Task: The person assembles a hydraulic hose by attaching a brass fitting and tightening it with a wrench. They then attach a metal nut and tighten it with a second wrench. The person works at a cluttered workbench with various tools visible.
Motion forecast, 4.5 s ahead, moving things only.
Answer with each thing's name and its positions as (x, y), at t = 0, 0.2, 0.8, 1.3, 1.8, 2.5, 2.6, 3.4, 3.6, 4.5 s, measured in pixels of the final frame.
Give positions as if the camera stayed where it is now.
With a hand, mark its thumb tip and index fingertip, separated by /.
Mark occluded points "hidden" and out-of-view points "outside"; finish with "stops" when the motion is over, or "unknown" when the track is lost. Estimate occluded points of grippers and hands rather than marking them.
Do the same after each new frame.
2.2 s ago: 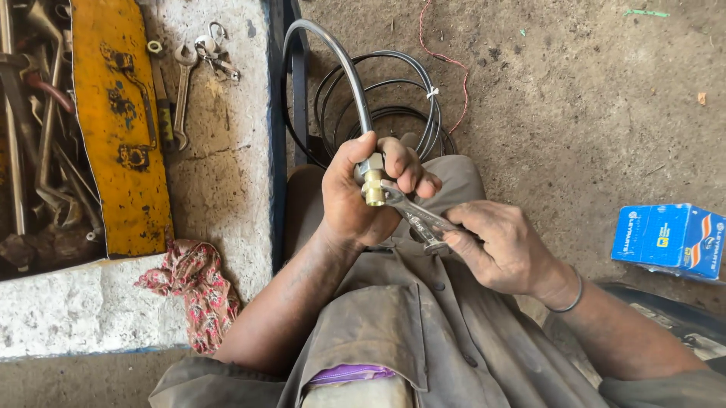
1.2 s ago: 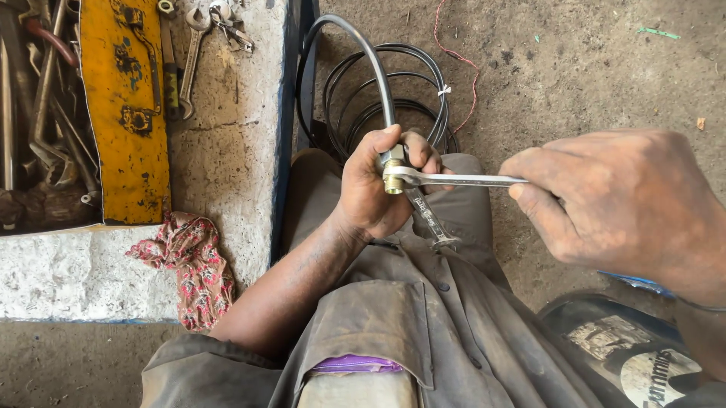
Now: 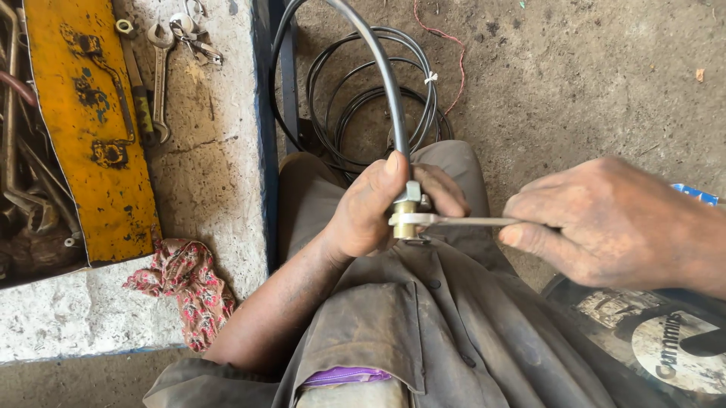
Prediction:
black coiled hose with metal nut: (354, 18) (359, 24) (361, 33) (356, 28) (332, 5) outside outside outside outside outside
brass fitting: (405, 221) (402, 223) (398, 237) (420, 203) (369, 190) (356, 174) (354, 175) (354, 168) (356, 168) (414, 257)
shiny open-ended wrench: (482, 222) (478, 226) (466, 233) (435, 219) (423, 206) (464, 180) (467, 178) (458, 171) (453, 168) (448, 254)
large worn open-ended wrench: (417, 236) (417, 237) (412, 216) (411, 215) (411, 215) (402, 200) (401, 200) (402, 202) (397, 198) (455, 258)
left hand: (394, 154)/(452, 215) (391, 147)/(443, 210) (397, 172)/(435, 223) (404, 156)/(443, 196) (363, 130)/(389, 173) (344, 115)/(379, 158) (345, 118)/(380, 159) (341, 107)/(379, 149) (343, 108)/(381, 150) (416, 208)/(434, 249)
right hand: (505, 242)/(520, 237) (499, 247)/(519, 243) (477, 247)/(502, 244) (403, 252)/(396, 212) (431, 213)/(438, 205) (479, 200)/(488, 183) (483, 200)/(489, 181) (483, 178)/(495, 165) (474, 177)/(486, 162) (436, 281)/(433, 255)

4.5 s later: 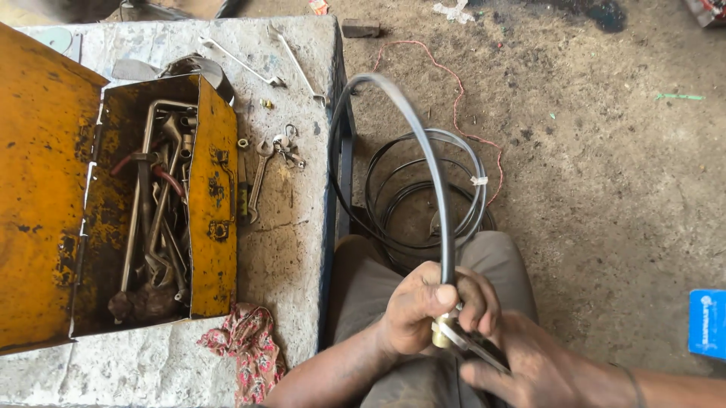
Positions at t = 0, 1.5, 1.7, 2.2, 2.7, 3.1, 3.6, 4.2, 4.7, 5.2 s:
black coiled hose with metal nut: (391, 91) (386, 159) (388, 163) (381, 157) (383, 149) (390, 137) (402, 126) (383, 158) (361, 175) (357, 156)
brass fitting: (444, 333) (408, 268) (412, 268) (409, 266) (414, 273) (422, 279) (424, 275) (403, 266) (371, 272) (408, 267)
shiny open-ended wrench: (479, 351) (491, 282) (479, 278) (462, 281) (464, 286) (458, 299) (448, 300) (471, 317) (440, 302) (453, 283)
large worn open-ended wrench: (476, 337) (434, 295) (437, 298) (431, 295) (438, 300) (441, 300) (444, 301) (427, 293) (417, 293) (436, 282)
left hand: (444, 292)/(461, 332) (406, 232)/(423, 257) (409, 233)/(428, 259) (407, 231)/(423, 257) (414, 239)/(427, 264) (421, 244)/(432, 272) (424, 238)/(435, 266) (400, 229)/(411, 257) (365, 242)/(393, 250) (393, 265)/(407, 248)
right hand: (468, 376)/(465, 352) (499, 292)/(509, 281) (490, 288)/(500, 278) (469, 294)/(476, 282) (462, 314)/(469, 289) (448, 337)/(447, 331) (424, 326)/(421, 300) (479, 330)/(473, 328) (437, 317)/(436, 295) (457, 297)/(447, 275)

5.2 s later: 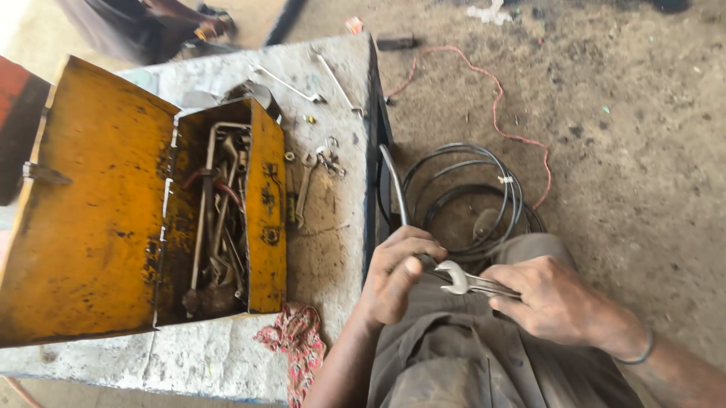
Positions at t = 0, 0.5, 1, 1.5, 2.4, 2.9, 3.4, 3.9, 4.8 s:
black coiled hose with metal nut: (389, 164) (409, 153) (433, 162) (424, 201) (435, 241) (446, 230) (453, 235) (437, 235) (436, 234)
brass fitting: (441, 269) (488, 262) (553, 280) (540, 306) (561, 299) (573, 284) (562, 288) (558, 279) (557, 278)
shiny open-ended wrench: (490, 287) (583, 265) (647, 276) (584, 276) (539, 329) (540, 308) (541, 309) (542, 341) (542, 300)
large worn open-ended wrench: (471, 284) (556, 272) (582, 285) (540, 293) (530, 314) (540, 304) (540, 300) (532, 304) (532, 303)
left hand: (425, 267)/(439, 250) (470, 280)/(505, 226) (512, 264)/(548, 238) (510, 304)/(528, 275) (545, 313)/(559, 287) (555, 304)/(568, 263) (555, 310)/(558, 270) (550, 303)/(537, 261) (548, 302)/(531, 260)
right hand: (494, 301)/(483, 279) (571, 288)/(558, 268) (625, 304)/(612, 284) (573, 299)/(567, 292) (526, 322)/(518, 318) (530, 302)/(526, 298) (527, 302)/(526, 300) (544, 328)/(529, 333) (559, 288)/(536, 280)

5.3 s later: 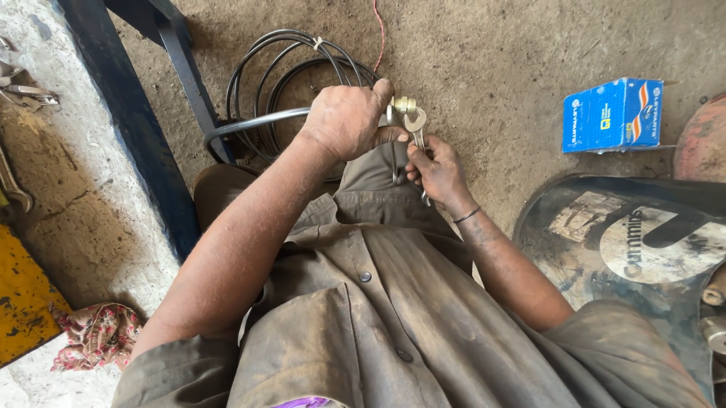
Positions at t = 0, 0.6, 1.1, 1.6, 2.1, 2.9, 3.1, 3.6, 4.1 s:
black coiled hose with metal nut: (252, 122) (246, 122) (243, 123) (243, 117) (246, 106) (205, 21) (216, 25) (230, 41) (234, 92)
brass fitting: (405, 105) (405, 106) (404, 106) (401, 110) (404, 103) (363, 58) (365, 75) (379, 96) (367, 130)
shiny open-ended wrench: (422, 153) (407, 133) (407, 116) (400, 133) (400, 124) (389, 113) (389, 115) (410, 127) (405, 144)
large worn open-ended wrench: (394, 151) (393, 151) (392, 151) (391, 146) (391, 134) (376, 125) (371, 131) (342, 153) (316, 188)
left hand: (407, 140)/(380, 93) (406, 143)/(381, 92) (404, 144)/(377, 94) (404, 145)/(374, 98) (402, 135)/(371, 91) (351, 61)/(389, 79) (342, 72)/(388, 90) (322, 89)/(367, 123) (325, 102)/(351, 153)
right hand: (410, 147)/(410, 151) (418, 120)/(394, 127) (397, 105)/(397, 98) (383, 159)/(395, 118) (387, 134)/(387, 130) (378, 135)/(382, 112) (387, 119)/(388, 115) (404, 124)/(403, 128) (398, 139)/(403, 138)

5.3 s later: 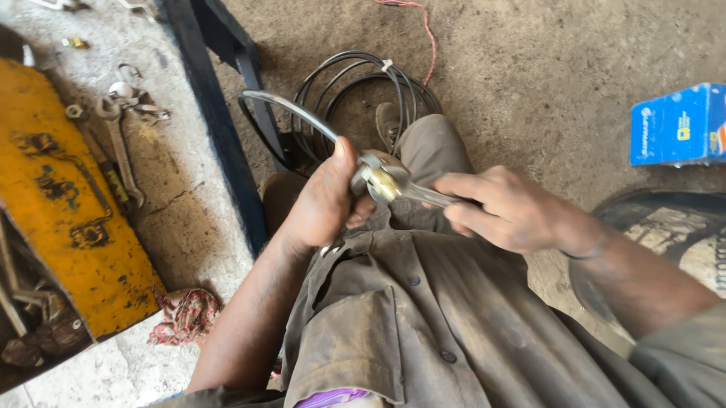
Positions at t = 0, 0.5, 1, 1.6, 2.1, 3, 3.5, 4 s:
black coiled hose with metal nut: (278, 101) (240, 125) (234, 133) (200, 159) (206, 167) (196, 134) (178, 153) (169, 168)
brass fitting: (385, 185) (400, 264) (393, 207) (338, 232) (339, 250) hidden hidden hidden
shiny open-ended wrench: (437, 198) (444, 230) (402, 225) (409, 204) (392, 224) (368, 266) (357, 246) (353, 205)
large worn open-ended wrench: (346, 215) (367, 246) (357, 207) (318, 237) (319, 249) (324, 200) (332, 212) (312, 206)
left hand: (337, 137)/(398, 176) (352, 191)/(426, 225) (322, 150)/(409, 165) (275, 184)/(364, 202) (280, 200)/(369, 213) (248, 153)/(343, 187) (259, 163)/(341, 177) (247, 163)/(331, 160)
right hand: (450, 210)/(434, 199) (452, 239)/(451, 221) (411, 231)/(390, 222) (424, 207)/(442, 192) (413, 224)/(438, 206) (366, 315)/(374, 310) (384, 248)/(399, 251) (395, 206)/(402, 210)

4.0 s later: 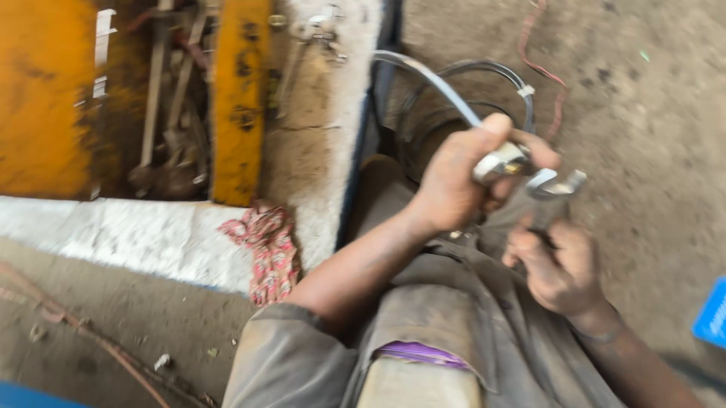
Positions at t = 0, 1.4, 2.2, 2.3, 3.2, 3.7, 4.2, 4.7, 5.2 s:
black coiled hose with metal nut: (417, 68) (413, 185) (411, 128) (415, 114) (355, 47) (324, 102) (296, 149) (276, 212) (273, 206)
shiny open-ended wrench: (547, 215) (412, 103) (337, 166) stops
large worn open-ended wrench: (485, 187) (442, 271) (448, 263) (431, 257) (316, 221) (305, 218) stops
rusty hammer: (176, 179) (176, 179) (176, 179) (176, 179) (176, 179) (176, 179) (176, 179) (176, 179) (167, 156)
left hand: (494, 119)/(544, 168) (438, 255)/(453, 293) (451, 239)/(458, 279) (446, 240)/(452, 271) (341, 207)/(315, 189) (318, 216)/(303, 196) (264, 265)/(271, 263) (254, 263)/(261, 260) (261, 261)/(267, 258)
right hand: (522, 234)/(515, 240) (395, 125)/(390, 105) (448, 239)/(430, 219) (450, 233)/(438, 209) (394, 138)/(410, 137) (297, 163)/(325, 170) (259, 253)/(267, 240) (200, 224)/(174, 208) (191, 182)/(185, 177)

